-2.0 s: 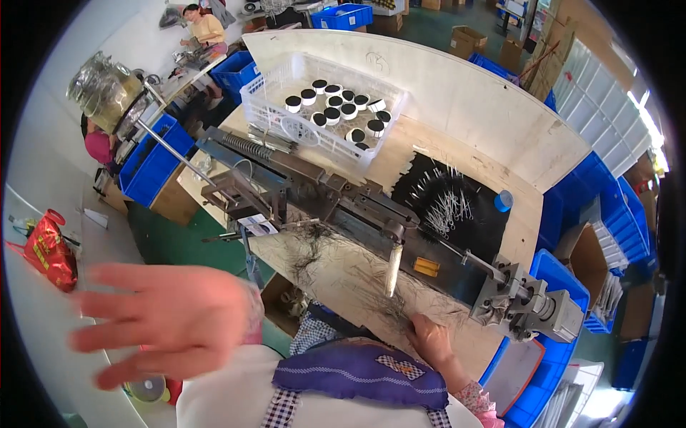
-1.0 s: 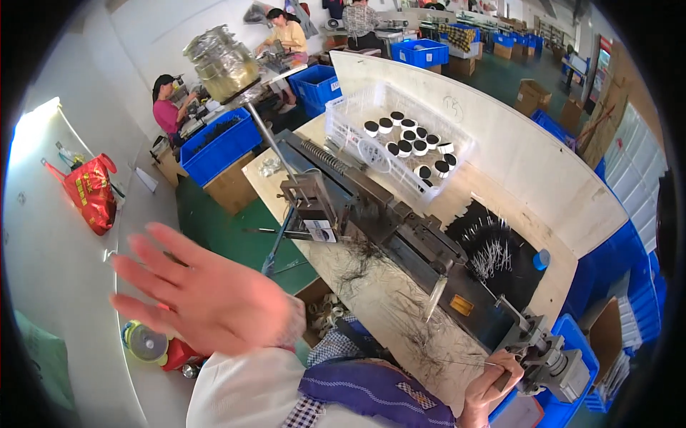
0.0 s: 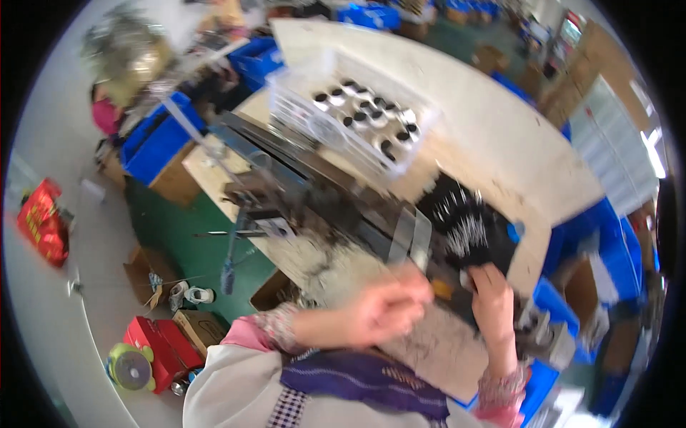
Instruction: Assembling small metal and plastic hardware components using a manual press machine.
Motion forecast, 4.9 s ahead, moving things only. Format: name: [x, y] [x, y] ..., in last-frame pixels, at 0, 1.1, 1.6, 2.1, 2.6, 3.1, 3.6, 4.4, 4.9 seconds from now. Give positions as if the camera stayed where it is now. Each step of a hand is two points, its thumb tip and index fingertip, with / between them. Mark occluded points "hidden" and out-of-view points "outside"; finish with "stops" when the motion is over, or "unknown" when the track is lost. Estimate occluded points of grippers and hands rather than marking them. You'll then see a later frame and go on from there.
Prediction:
small yellow bristle holder: [441, 289] [441, 289] [441, 289] [441, 282] [449, 281] hidden hidden hidden [474, 238]
flat metal comb plate: [465, 278] [471, 259] [440, 245] [451, 286] [459, 278] hidden hidden [460, 238] hidden
white-wrapped clamp lever: [417, 257] hidden [415, 278] stops
blue-handled feed lever: [228, 276] [228, 276] [228, 276] [225, 281] [260, 280] stops
looped wire brush stem: hidden [487, 261] [453, 251] [463, 266] stops
tuft of black bristles: hidden hidden hidden hidden [302, 217] [471, 282] [473, 275] [448, 248] [458, 259]
left hand: [413, 282]/[418, 302] [440, 241]/[448, 237] [416, 290]/[414, 274] [207, 260]/[198, 252] [303, 225]/[319, 238] [467, 290]/[459, 305] [471, 275]/[466, 289] [447, 254]/[450, 269] [461, 263]/[459, 275]
right hand: [475, 283]/[474, 274] [465, 256]/[466, 248] [439, 250]/[440, 247] [452, 289]/[457, 279] [459, 285]/[463, 279] [456, 283]/[461, 278] [456, 286]/[459, 284] [453, 253]/[448, 250] [482, 237]/[482, 234]

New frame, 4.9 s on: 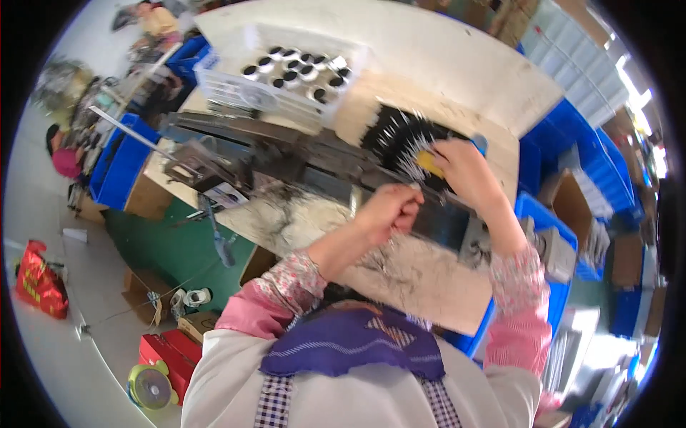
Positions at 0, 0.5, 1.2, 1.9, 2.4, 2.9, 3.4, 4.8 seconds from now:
small yellow bristle holder: [429, 163] [420, 172] [411, 179] [397, 171] stops
flat metal comb plate: hidden hidden [431, 159] [394, 182] [404, 172] [403, 175] [405, 169] [402, 166]
tuft of black bristles: [416, 186] [403, 173] [402, 172] [398, 175] stops
left hand: [420, 190]/[421, 202] [403, 177]/[409, 194] [399, 181]/[410, 200] [362, 169]/[420, 181] [351, 162]/[403, 171] stops
right hand: [436, 159]/[437, 157] [433, 171]/[423, 160] [420, 174]/[412, 172] [416, 192]/[404, 175] [420, 178]/[416, 173] [419, 184]/[415, 178] [420, 177]/[417, 171] [424, 175]/[417, 170]

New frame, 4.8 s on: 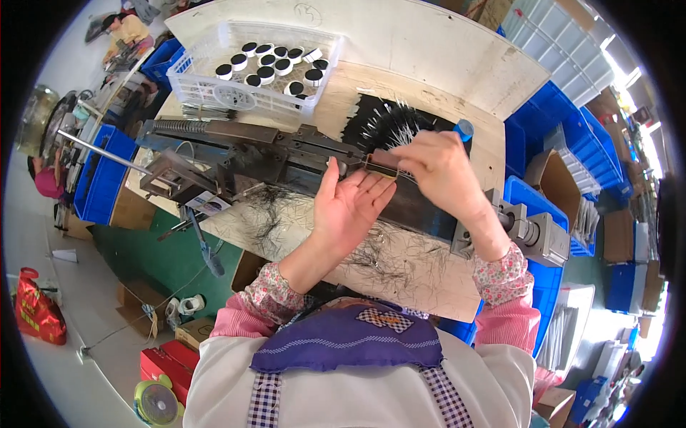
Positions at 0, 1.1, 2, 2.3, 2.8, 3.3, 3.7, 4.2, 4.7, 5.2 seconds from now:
small yellow bristle holder: [381, 166] [382, 162] [381, 167] [398, 194] stops
flat metal comb plate: [385, 158] [378, 171] [388, 246] [390, 263] [381, 240] [430, 239] [417, 217] [400, 190] [440, 115] [404, 167]
white-wrapped clamp lever: [356, 214] [356, 214] [356, 214] [356, 214] [356, 214] [356, 214] [356, 214] [311, 179] [296, 189] [318, 197]
blue-handled feed lever: [212, 261] [212, 261] [212, 261] [212, 261] [174, 263] [208, 260] stops
looped wire brush stem: hidden hidden hidden [410, 180] [410, 180] [410, 180] [410, 180] [399, 171] hidden hidden
looped wire brush stem: hidden hidden hidden hidden hidden hidden [314, 215] [377, 202] [424, 193] [376, 158]
left hand: [331, 158]/[383, 163] [335, 160]/[383, 165] [347, 154]/[380, 165] [395, 193]/[391, 199] [182, 258]/[152, 245] [323, 250]/[301, 199] [327, 235]/[334, 244] [279, 175]/[284, 189] [423, 210]/[416, 217] [346, 158]/[357, 151]
right hand: [409, 166]/[401, 161] [403, 177]/[393, 171] [410, 196]/[399, 163] [393, 262]/[393, 250] [378, 245]/[385, 237] [418, 242]/[423, 234] [459, 206]/[457, 197] [421, 194]/[414, 183] [436, 129]/[442, 136] [391, 168]/[390, 157]

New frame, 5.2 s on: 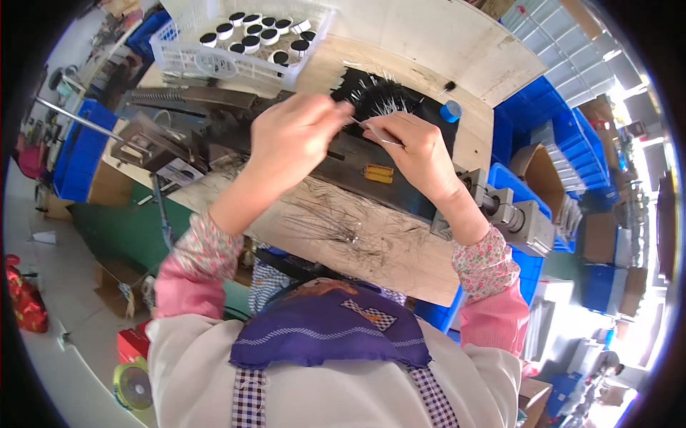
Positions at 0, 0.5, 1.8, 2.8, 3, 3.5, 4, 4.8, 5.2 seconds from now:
small yellow bristle holder: [378, 173] [378, 173] [378, 173] [384, 188] [378, 187] [381, 229] [373, 134] [368, 138] [365, 139]
flat metal comb plate: [390, 138] hidden hidden [392, 178] [385, 180] [390, 226] [397, 189] [407, 110] [379, 139]
white-wrapped clamp lever: [297, 167] [320, 176] [325, 181] stops
looped wire brush stem: [360, 124] [353, 125] [368, 141] stops
tuft of black bristles: hidden hidden hidden [217, 153] [217, 161] [400, 159] [374, 140] [367, 145] [367, 144]
left hand: [328, 125]/[340, 118] [346, 177]/[347, 174] [264, 189]/[274, 194] [217, 160]/[236, 170] [220, 164]/[231, 171] [404, 159]/[401, 178] [374, 147]/[381, 163] [323, 123]/[375, 133] [320, 136]/[374, 138]
right hand: [375, 139]/[375, 127] [349, 133]/[355, 129] [432, 161]/[423, 147] [390, 180]/[398, 179] [389, 183]/[394, 181] [393, 227]/[400, 219] [399, 132]/[389, 123] [415, 132]/[410, 103] [397, 143]/[392, 136]

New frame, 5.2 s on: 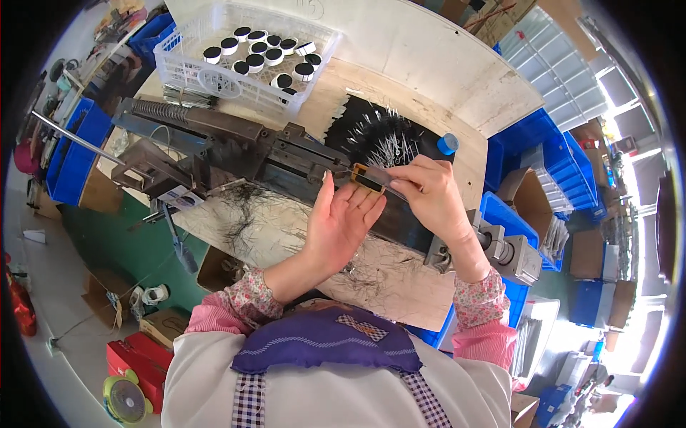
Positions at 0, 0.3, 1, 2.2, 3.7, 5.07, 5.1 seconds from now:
small yellow bristle holder: [368, 179] [366, 177] [367, 175] [372, 190] stops
flat metal comb plate: [379, 177] [370, 169] [371, 159] hidden hidden hidden hidden
left hand: [324, 172]/[375, 176] [325, 167]/[375, 171] [319, 161]/[373, 168] [354, 183]/[369, 184] [291, 236]/[297, 241] [392, 218]/[386, 226] [394, 216]/[388, 223]
right hand: [397, 181]/[392, 175] [389, 179]/[384, 173] [388, 169]/[382, 164] [381, 257]/[380, 244] [444, 220]/[445, 208] [412, 181]/[418, 170] [411, 192]/[418, 180]

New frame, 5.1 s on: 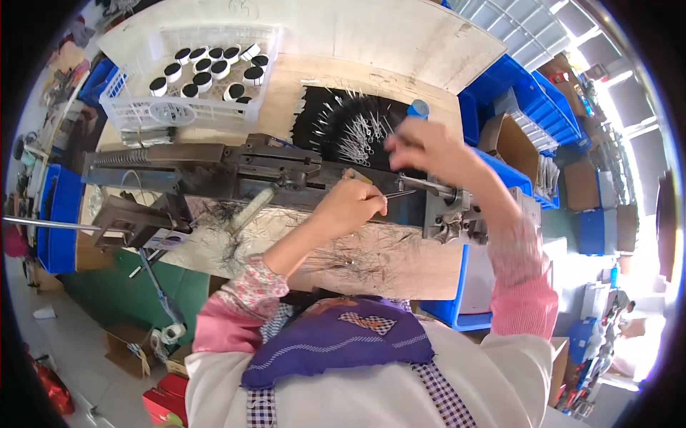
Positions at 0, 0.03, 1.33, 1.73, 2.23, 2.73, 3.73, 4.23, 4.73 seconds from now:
small yellow bristle holder: [359, 177] [359, 177] hidden [357, 176] [367, 183] [358, 178] [337, 164] [356, 166] [342, 169]
flat metal comb plate: hidden hidden [346, 169] hidden hidden hidden hidden [371, 138] [348, 163]
white-wrapped clamp lever: [252, 209] [252, 209] [309, 211] [309, 213] [309, 213] [309, 213] [309, 213] [309, 213] hidden
blue-handled feed lever: [170, 308] [170, 308] [170, 308] [167, 302] [185, 288] stops
looped wire brush stem: [399, 194] [400, 193] [333, 173] [340, 173] [340, 173] [340, 173] [340, 173] [340, 173] hidden
tuft of black bristles: hidden hidden hidden hidden [198, 204] [375, 187] [348, 160] [354, 170] [343, 173]
left hand: [382, 201]/[378, 210] [383, 198]/[379, 206] [325, 221]/[315, 203] [144, 293]/[138, 287] [200, 212]/[221, 213] [357, 194]/[364, 213] [350, 168]/[363, 182] [341, 162]/[371, 171] [304, 166]/[354, 162]
right hand: [394, 159]/[397, 146] [395, 170]/[400, 157] [341, 171]/[342, 165] [351, 188]/[367, 173] [369, 183]/[379, 182] [367, 181]/[378, 178] [358, 161]/[346, 157] [363, 155]/[354, 153] [377, 172]/[361, 156]

